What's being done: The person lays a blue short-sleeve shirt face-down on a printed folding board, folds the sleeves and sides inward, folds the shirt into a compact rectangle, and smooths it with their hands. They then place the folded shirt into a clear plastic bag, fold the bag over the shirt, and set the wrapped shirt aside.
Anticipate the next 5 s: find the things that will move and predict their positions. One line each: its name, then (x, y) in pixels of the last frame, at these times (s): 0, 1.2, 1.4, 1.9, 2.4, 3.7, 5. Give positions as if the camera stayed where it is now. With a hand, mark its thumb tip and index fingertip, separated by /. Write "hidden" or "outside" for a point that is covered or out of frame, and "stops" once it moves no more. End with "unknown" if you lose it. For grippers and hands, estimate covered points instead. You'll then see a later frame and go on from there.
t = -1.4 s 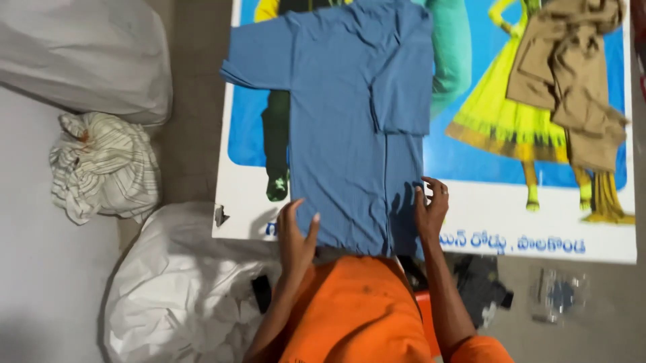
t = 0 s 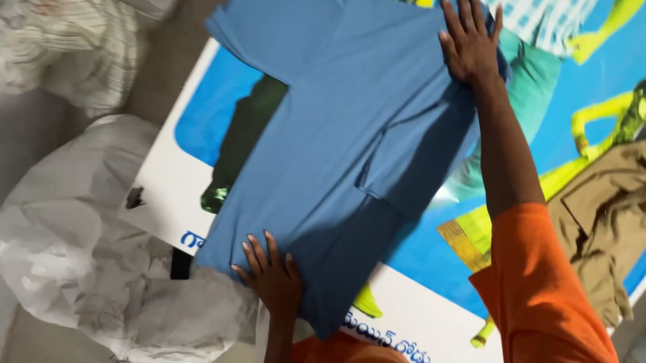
blue short-sleeve shirt: (348, 141) (361, 110) (369, 116) (383, 155) (384, 154) (387, 159) (391, 144)
left hand: (292, 256)/(271, 236) (299, 225)/(281, 203) (294, 229)/(273, 207) (268, 235)/(240, 214) (254, 256)/(239, 257) (266, 256)/(252, 252) (271, 249)/(258, 245)
right hand: (442, 37)/(447, 4) (415, 48)/(417, 15) (426, 50)/(428, 17) (394, 258)/(418, 237) (390, 309)/(398, 316) (412, 319)/(415, 323) (506, 86)/(515, 91)

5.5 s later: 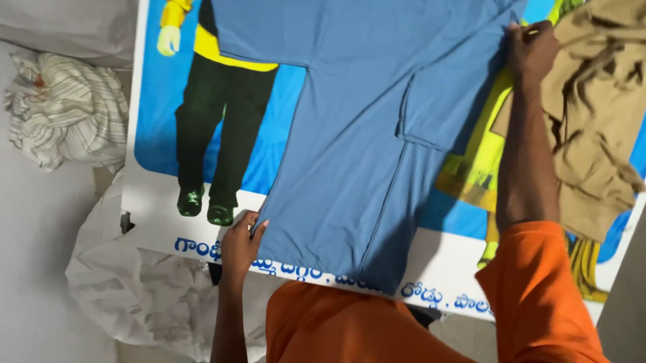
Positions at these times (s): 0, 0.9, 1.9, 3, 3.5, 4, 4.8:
blue short-sleeve shirt: (384, 109) (373, 109) (367, 106) (392, 133) (400, 121) (404, 113) (387, 116)
left hand: (267, 224)/(257, 220) (258, 230)/(245, 227) (234, 18)/(214, 17) (300, 257)/(284, 262) (341, 281)/(330, 276) (350, 262)/(343, 246) (291, 44)/(265, 34)
right hand: (503, 38)/(520, 39) (398, 257)/(404, 263) (400, 252)/(409, 263) outside outside outside (310, 268)/(307, 250)

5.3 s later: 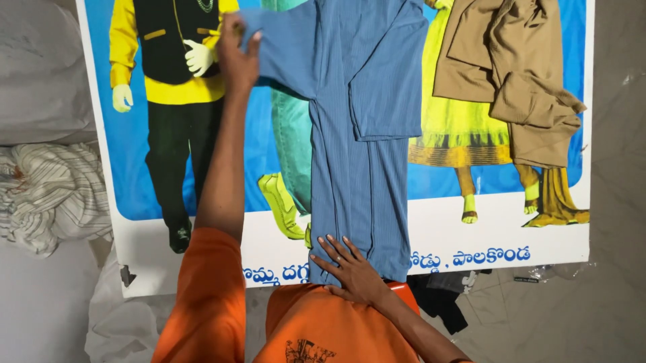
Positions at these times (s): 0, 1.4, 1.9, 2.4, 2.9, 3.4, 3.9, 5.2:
blue short-sleeve shirt: (363, 119) (359, 115) (351, 113) (353, 112) (363, 108) (360, 108) (369, 109) (379, 107)
left hand: (262, 35)/(244, 25) (343, 181)/(336, 177) (342, 188)/(335, 190) (321, 192)/(318, 192) (344, 222)/(331, 219) (333, 231)/(328, 210) (323, 44)/(308, 33) (348, 0)/outside
right hand: (322, 288)/(313, 254) (396, 13)/(396, 10) (319, 130)/(301, 123) (349, 51)/(332, 49) (348, 147)/(325, 142) (339, 149)/(340, 135) (367, 141)/(384, 140) (359, 142)/(369, 139)

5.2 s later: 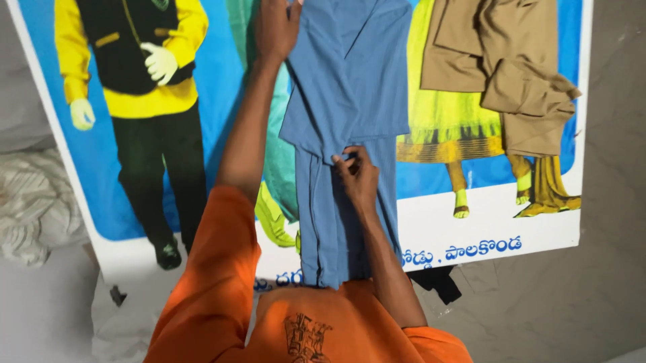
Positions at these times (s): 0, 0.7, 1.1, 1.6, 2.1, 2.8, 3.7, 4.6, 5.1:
blue short-sleeve shirt: (348, 121) (355, 133) (358, 133) (356, 126) (353, 136) (347, 136) (363, 145) (359, 149) (345, 152)
left hand: (303, 8)/(292, 0) (319, 177)/(312, 181) (325, 174)/(309, 170) (320, 163)/(311, 162) (307, 107)/(287, 99) (272, 119)/(258, 116) (415, 101)/(429, 90) (322, 137)/(316, 124) (312, 135)/(298, 125)
right hand: (330, 162)/(340, 157) (315, 272)/(332, 269) (319, 274)/(328, 272) (314, 277)/(326, 273) (304, 288)/(318, 282) (334, 127)/(344, 125) (393, 124)/(433, 61) (339, 53)/(331, 17) (274, 77)/(243, 54)

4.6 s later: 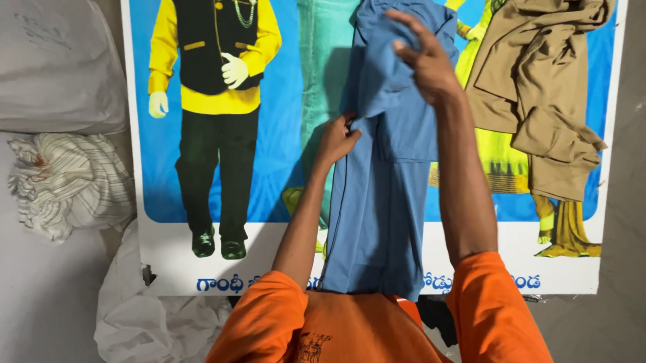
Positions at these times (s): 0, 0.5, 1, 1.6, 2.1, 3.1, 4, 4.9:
blue short-sleeve shirt: (392, 139) (380, 138) (382, 139) (379, 141) (384, 144) (394, 143) (398, 134) (405, 118)
left hand: (357, 127)/(353, 114) (348, 123)/(337, 113) (329, 112)/(320, 96) (340, 107)/(344, 107) (379, 86)/(382, 90) (400, 254)/(390, 249) (383, 46)/(371, 45) outside
right hand: (394, 47)/(393, 15) (336, 58)/(315, 35) (324, 157)/(304, 127) (370, 135)/(358, 139) (340, 149)/(397, 104) (488, 59)/(479, 57) (370, 156)/(369, 122) (366, 149)/(370, 115)

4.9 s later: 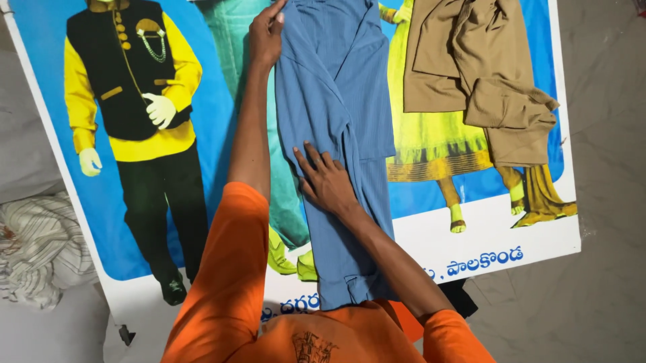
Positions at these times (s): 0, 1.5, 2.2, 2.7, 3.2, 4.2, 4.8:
blue short-sleeve shirt: (338, 141) (341, 157) (343, 154) (343, 182) (338, 163) (347, 187) (330, 147)
left hand: (282, 15)/outside (367, 339)/(361, 327) (319, 311)/(312, 305) (333, 327)/(337, 296) (318, 314)/(329, 297) (322, 325)/(324, 315) (296, 171)/(296, 165)
right hand: (302, 182)/(296, 148) (359, 268)/(369, 252) (361, 266)/(366, 242) (368, 301)/(385, 277) (370, 298)/(361, 285) (382, 327)/(364, 310) (355, 173)/(352, 158)

